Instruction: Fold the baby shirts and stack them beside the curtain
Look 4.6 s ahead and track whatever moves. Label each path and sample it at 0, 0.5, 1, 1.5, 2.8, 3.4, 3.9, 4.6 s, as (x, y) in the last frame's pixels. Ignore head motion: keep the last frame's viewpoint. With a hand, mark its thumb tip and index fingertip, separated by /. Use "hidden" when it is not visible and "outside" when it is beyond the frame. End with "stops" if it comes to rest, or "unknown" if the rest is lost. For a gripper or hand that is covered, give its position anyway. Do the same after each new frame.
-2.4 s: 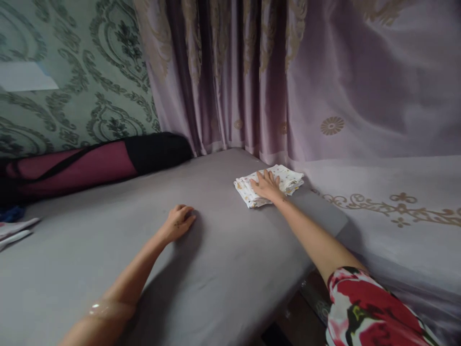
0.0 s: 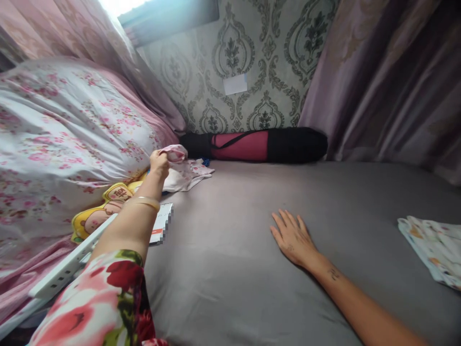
pink heart-print baby shirt: (184, 168) (237, 176) (281, 214) (298, 238) (299, 229) (298, 219) (295, 230) (286, 240)
left hand: (170, 152)/(169, 151) (247, 141)/(240, 142) (265, 134)/(261, 131) (293, 202)/(287, 201) (299, 206)/(287, 204) (275, 188)/(272, 190) (273, 192)/(270, 197) (278, 206)/(276, 214)
right hand: (273, 228)/(273, 215) (279, 221)/(277, 207) (326, 196)/(314, 192) (354, 243)/(362, 245) (332, 194)/(332, 201) (332, 194)/(326, 198) (325, 202)/(330, 214) (299, 217)/(285, 207)

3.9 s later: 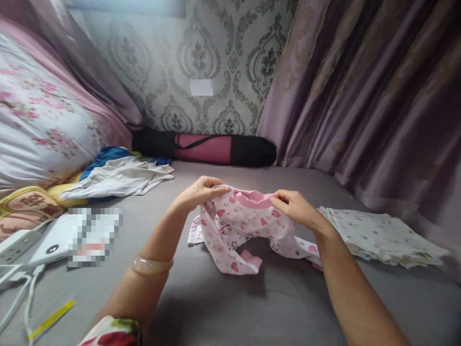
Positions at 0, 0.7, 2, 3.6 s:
pink heart-print baby shirt: (243, 221) (238, 233) (240, 225) (231, 159)
left hand: (231, 192)/(228, 197) (235, 204)/(234, 211) (226, 201)/(222, 206) unknown
right hand: (269, 199)/(272, 207) (251, 212)/(241, 205) (266, 215)/(270, 220) (271, 141)/(271, 144)

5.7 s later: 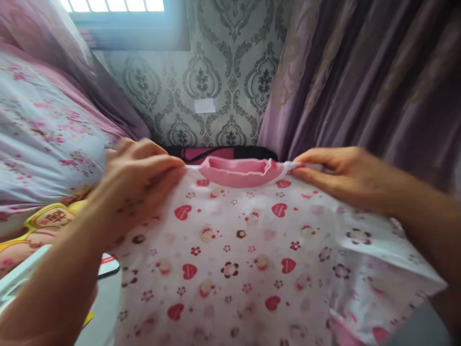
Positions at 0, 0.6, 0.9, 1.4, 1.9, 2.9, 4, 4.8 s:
pink heart-print baby shirt: (234, 269) (236, 275) (232, 259) (231, 238) (231, 240) (230, 234) (230, 231) (234, 235)
left hand: (171, 179)/(174, 172) (217, 210)/(212, 212) (216, 201)/(211, 204) (213, 193)/(210, 195) (223, 191)/(220, 193) (249, 200)/(253, 201) (258, 202)/(259, 198) (266, 206)/(261, 196)
right hand: (292, 173)/(288, 175) (260, 212)/(263, 213) (255, 204)/(259, 205) (251, 192)/(254, 193) (241, 192)/(242, 194) (282, 221)/(289, 226) (290, 217)/(290, 216) (311, 203)/(315, 202)

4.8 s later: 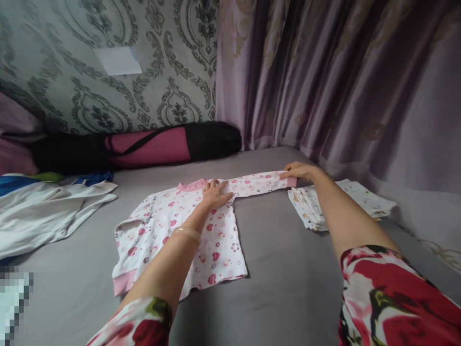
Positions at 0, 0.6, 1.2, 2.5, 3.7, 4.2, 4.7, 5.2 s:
pink heart-print baby shirt: (202, 234) (204, 234) (205, 234) (193, 234) (187, 239) (190, 237) (199, 231) (200, 230)
left hand: (233, 193)/(227, 182) (239, 194)/(227, 181) (235, 194)/(227, 180) (162, 220)/(160, 208) (137, 238)/(126, 248) (107, 245)/(120, 238) (101, 233)/(109, 225) (88, 223)/(81, 227)
right hand: (278, 179)/(282, 177) (275, 179)/(276, 175) (233, 186)/(237, 180) (208, 195)/(213, 183) (159, 204)/(162, 194) (153, 208)/(158, 194) stops

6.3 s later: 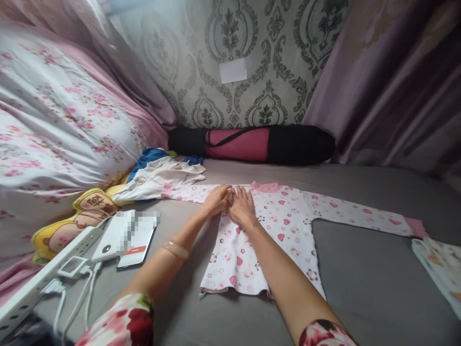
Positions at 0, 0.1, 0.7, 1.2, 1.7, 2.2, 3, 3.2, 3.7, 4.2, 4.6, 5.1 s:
pink heart-print baby shirt: (265, 235) (267, 236) (271, 236) (270, 237) (259, 239) (260, 235) (264, 245) (265, 245) (262, 244) (260, 239) stops
left hand: (228, 191)/(232, 187) (233, 192)/(237, 190) (210, 192)/(210, 186) (196, 191)/(194, 183) (194, 191)/(193, 185) (192, 201)/(187, 196) (214, 281)/(205, 290) (215, 280)/(204, 288) (200, 274)/(194, 273) (327, 326)/(317, 315) (338, 316)/(325, 316) outside/(336, 294)
right hand: (227, 200)/(233, 189) (228, 202)/(232, 189) (227, 199)/(233, 189) (226, 200)/(233, 189) (233, 195)/(236, 187) (297, 269)/(288, 240) (325, 323)/(308, 311) (334, 322)/(308, 311) (341, 327)/(329, 331) (314, 227)/(318, 234) (311, 222)/(310, 222) (297, 214)/(296, 208)

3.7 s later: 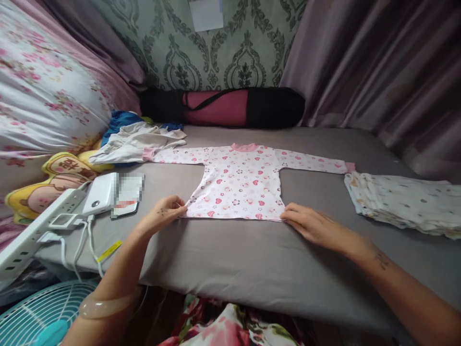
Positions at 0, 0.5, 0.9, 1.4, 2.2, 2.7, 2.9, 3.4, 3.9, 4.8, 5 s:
left hand: (190, 209)/(184, 211) (281, 224)/(276, 221) (289, 219)/(282, 223) (301, 234)/(291, 209) (317, 280)/(322, 261) (203, 169)/(203, 174) (206, 170)/(201, 172) (204, 166)/(205, 166) (202, 167)/(199, 168) (200, 191)/(195, 192) (199, 192)/(195, 191)
right hand: (289, 222)/(283, 228) (281, 172)/(284, 178) (279, 169)/(280, 171) (268, 163)/(269, 160) (257, 206)/(252, 189) (268, 230)/(260, 219) (238, 181)/(232, 179) (225, 170)/(230, 160) (188, 195)/(197, 179) (218, 193)/(222, 179) (242, 192)/(248, 178)

